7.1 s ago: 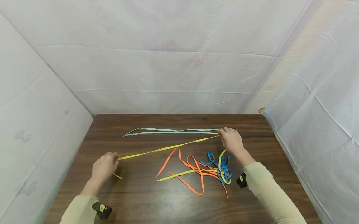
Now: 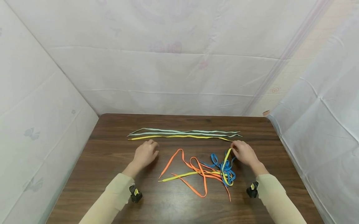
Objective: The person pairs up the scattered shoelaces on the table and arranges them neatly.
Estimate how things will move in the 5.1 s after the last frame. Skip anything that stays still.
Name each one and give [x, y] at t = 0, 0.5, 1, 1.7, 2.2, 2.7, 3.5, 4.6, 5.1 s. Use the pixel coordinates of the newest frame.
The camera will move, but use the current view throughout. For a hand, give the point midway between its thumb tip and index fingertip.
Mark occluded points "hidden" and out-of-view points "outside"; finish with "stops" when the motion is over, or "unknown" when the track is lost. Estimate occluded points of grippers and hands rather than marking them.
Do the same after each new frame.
yellow shoelace: hidden [215, 173] [217, 173] [220, 174] [233, 176] [239, 172] [237, 169] [216, 160] [211, 157]

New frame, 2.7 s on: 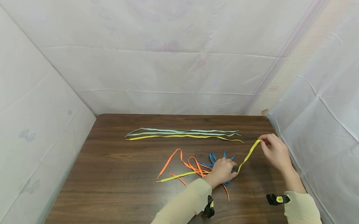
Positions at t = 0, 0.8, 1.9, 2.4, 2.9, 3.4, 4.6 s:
yellow shoelace: [237, 172] [235, 169] [214, 160] [210, 157] [209, 157] [207, 157] [193, 148]
left hand: [233, 170] [232, 176] [200, 166] [187, 165] [176, 166] [161, 166] [129, 149]
right hand: [257, 141] [258, 139] [261, 142] [261, 143] [264, 144] [266, 146] [251, 148]

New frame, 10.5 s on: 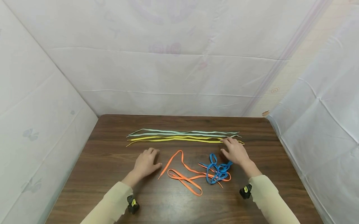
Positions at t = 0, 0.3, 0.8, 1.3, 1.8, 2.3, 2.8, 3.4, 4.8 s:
orange shoelace: [191, 170] [191, 170] [191, 169] [191, 170] [190, 171] [189, 170] [188, 168] [187, 164] [185, 158]
left hand: [156, 158] [160, 162] [162, 167] [161, 168] [160, 163] [155, 158] [147, 156] [138, 157] [122, 156]
right hand: [217, 146] [210, 149] [200, 155] [191, 163] [187, 169] [189, 171] [189, 169] [192, 167] [212, 161]

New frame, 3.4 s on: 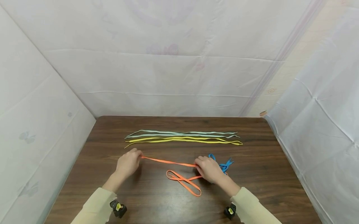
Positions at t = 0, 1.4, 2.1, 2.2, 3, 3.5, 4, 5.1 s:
orange shoelace: [186, 164] [184, 159] [183, 156] [183, 156] [181, 152] [183, 149] [184, 145] [184, 145]
left hand: [136, 158] [121, 157] [117, 155] [116, 155] [115, 153] [117, 150] [118, 145] [121, 144]
right hand: [191, 167] [210, 161] [219, 157] [221, 157] [231, 152] [236, 148] [239, 144] [238, 142]

